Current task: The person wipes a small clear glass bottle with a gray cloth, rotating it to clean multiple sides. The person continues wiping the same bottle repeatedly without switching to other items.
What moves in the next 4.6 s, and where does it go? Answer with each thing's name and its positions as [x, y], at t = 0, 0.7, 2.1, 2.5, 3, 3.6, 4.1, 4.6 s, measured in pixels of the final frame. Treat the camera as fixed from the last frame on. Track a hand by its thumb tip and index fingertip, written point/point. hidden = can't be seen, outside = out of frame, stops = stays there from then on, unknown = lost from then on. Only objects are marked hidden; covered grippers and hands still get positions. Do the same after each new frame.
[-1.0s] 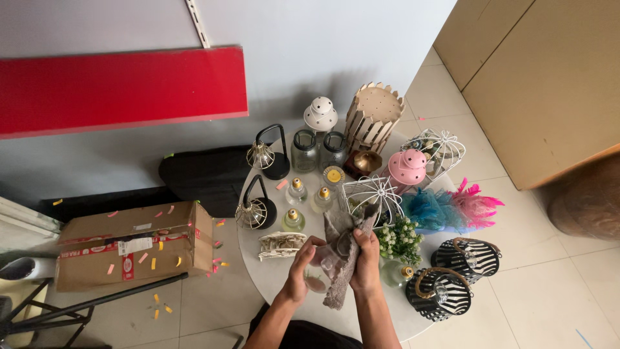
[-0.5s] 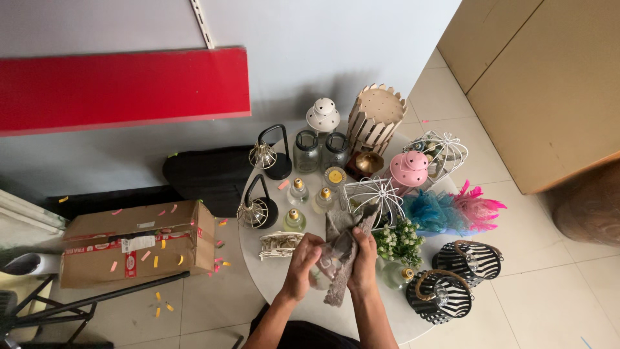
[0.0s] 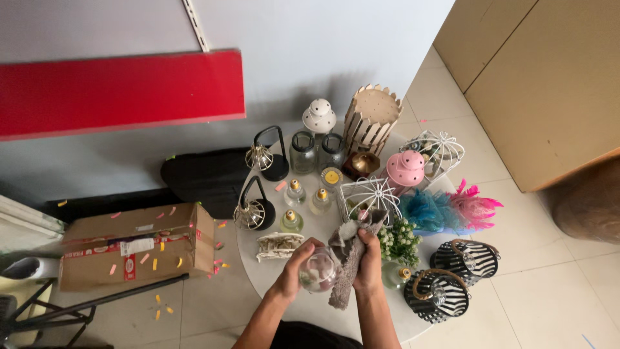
gray cloth: [348, 257] [341, 253] [346, 252] [337, 249] [346, 254] [345, 255] [343, 252] [342, 245]
left hand: [310, 249]/[325, 254] [322, 250]/[321, 241] [317, 248]/[319, 240] [340, 262]/[315, 236] [325, 256]/[319, 239] [313, 257]/[323, 252] [316, 257]/[320, 252] [307, 248]/[320, 250]
right hand: [363, 231]/[350, 228] [354, 230]/[346, 225] [356, 237]/[351, 230] [344, 236]/[342, 227] [348, 239]/[347, 230] [355, 231]/[350, 229] stops

